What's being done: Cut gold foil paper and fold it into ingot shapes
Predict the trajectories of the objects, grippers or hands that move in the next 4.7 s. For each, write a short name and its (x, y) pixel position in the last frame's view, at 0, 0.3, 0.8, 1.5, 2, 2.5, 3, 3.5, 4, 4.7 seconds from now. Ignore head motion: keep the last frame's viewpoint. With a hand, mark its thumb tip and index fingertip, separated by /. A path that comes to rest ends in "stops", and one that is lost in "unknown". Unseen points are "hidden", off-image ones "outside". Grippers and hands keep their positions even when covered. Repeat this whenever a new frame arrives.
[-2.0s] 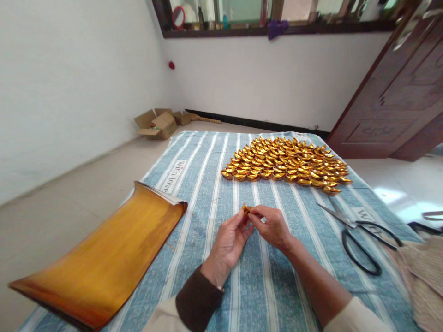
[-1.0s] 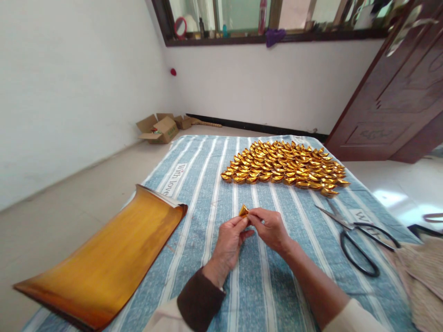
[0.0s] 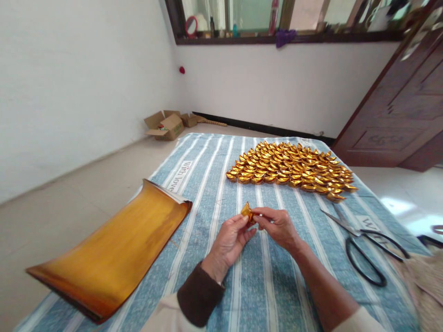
folded gold foil ingot: (247, 213) (248, 214) (248, 214) (253, 218) (259, 229) (261, 231) (260, 229) (258, 227) (260, 230) (244, 210)
left hand: (250, 217)/(253, 214) (251, 218)/(254, 215) (252, 218)/(254, 214) (254, 221)/(258, 217) (260, 231)/(266, 228) (260, 231)/(266, 230) (259, 232)/(266, 231) (257, 231)/(266, 229) (261, 233)/(268, 233) (247, 214)/(250, 209)
right hand: (255, 218)/(249, 213) (254, 219)/(249, 218) (254, 220)/(252, 220) (261, 212)/(259, 207) (260, 218)/(260, 222) (261, 219)/(262, 226) (263, 222)/(258, 223) (263, 221)/(259, 221) (261, 221)/(261, 226) (254, 214)/(256, 225)

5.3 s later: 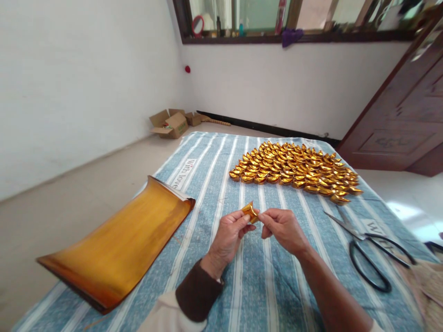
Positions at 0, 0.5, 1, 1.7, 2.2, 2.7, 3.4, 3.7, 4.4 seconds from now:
folded gold foil ingot: (250, 212) (249, 212) (250, 212) (248, 211) (249, 210) (248, 212) (247, 212) (248, 213) (258, 207)
right hand: (257, 214)/(258, 229) (257, 214)/(259, 228) (260, 215)/(262, 227) (256, 215)/(254, 221) (255, 217)/(255, 214) (254, 218)/(251, 214) (254, 220)/(249, 218) (255, 221)/(250, 220) (262, 215)/(260, 214)

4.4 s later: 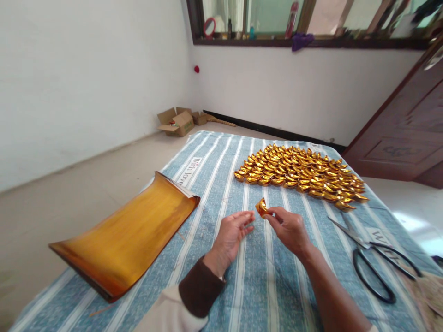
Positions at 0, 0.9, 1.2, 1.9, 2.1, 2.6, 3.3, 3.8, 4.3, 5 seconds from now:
folded gold foil ingot: (262, 207) (272, 205) (318, 199) (355, 195) (355, 195) (352, 195) (351, 197) hidden hidden hidden
gold foil sheet with white back: (132, 235) (132, 235) (132, 235) (132, 235) (132, 235) (132, 235) (132, 235) (132, 235) (132, 235) (124, 243)
left hand: (253, 215)/(254, 214) (255, 215)/(254, 212) (255, 215)/(253, 212) (256, 215)/(254, 213) (254, 214)/(252, 213) (255, 215)/(254, 214) (255, 215)/(254, 215) (256, 228)/(260, 230) (221, 254)/(225, 250) (157, 300)/(159, 274)
right hand: (266, 216)/(264, 216) (278, 210)/(277, 214) (322, 204)/(318, 207) (364, 198)/(355, 197) (365, 199)/(358, 197) (356, 199)/(355, 200) (353, 200)/(352, 201) (322, 216)/(323, 214) (259, 241)/(264, 246) (240, 266)/(245, 276)

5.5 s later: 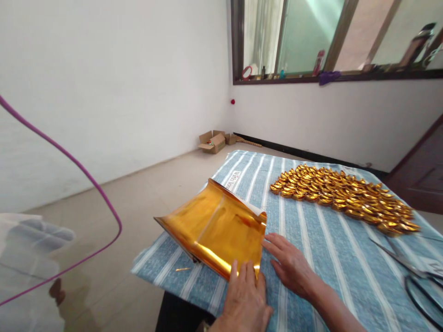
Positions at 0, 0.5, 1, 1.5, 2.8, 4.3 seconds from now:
gold foil sheet with white back: (228, 235) (234, 238) (257, 244) (303, 247) (294, 234) (296, 232)
left hand: (273, 311)/(261, 275) (269, 312)/(273, 281) (255, 300)/(263, 271) (304, 267)/(304, 264) (279, 221)/(277, 215) (308, 251)/(296, 237)
right hand: (279, 261)/(261, 247) (269, 264)/(255, 260) (291, 267)/(282, 268) (344, 283)/(338, 286) (316, 227)/(316, 231) (317, 229)/(318, 221)

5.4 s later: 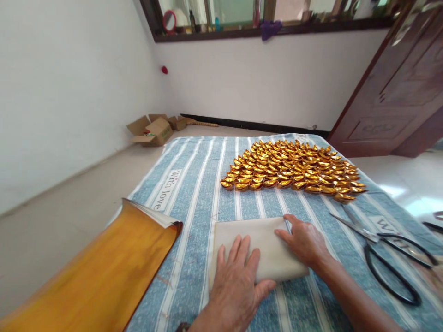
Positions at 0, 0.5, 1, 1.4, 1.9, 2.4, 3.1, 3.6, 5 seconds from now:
left hand: (270, 286)/(259, 254) (274, 283)/(261, 255) (259, 263)/(256, 255) (262, 266)/(256, 260) (259, 277)/(259, 254) (253, 261)/(255, 250) (262, 263)/(257, 240) stops
right hand: (280, 228)/(284, 217) (281, 229)/(284, 219) (281, 229)/(285, 222) (277, 233)/(275, 236) (261, 245)/(275, 236) (261, 245)/(274, 236) (263, 245)/(274, 241) (264, 248)/(275, 243) (264, 246)/(272, 237)

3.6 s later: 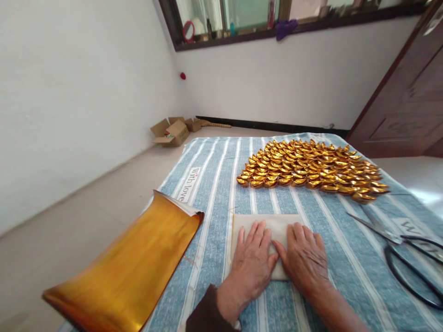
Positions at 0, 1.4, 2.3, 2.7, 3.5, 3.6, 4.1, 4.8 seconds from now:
left hand: (278, 254)/(271, 232) (276, 253)/(271, 232) (276, 253)/(270, 230) (283, 263)/(270, 230) (286, 282)/(270, 229) (283, 284)/(268, 229) unknown
right hand: (278, 239)/(288, 235) (278, 237)/(286, 230) (279, 238)/(285, 226) (278, 243)/(286, 226) (286, 269)/(290, 230) (289, 273)/(291, 231) (295, 274)/(293, 230) (311, 275)/(305, 228)

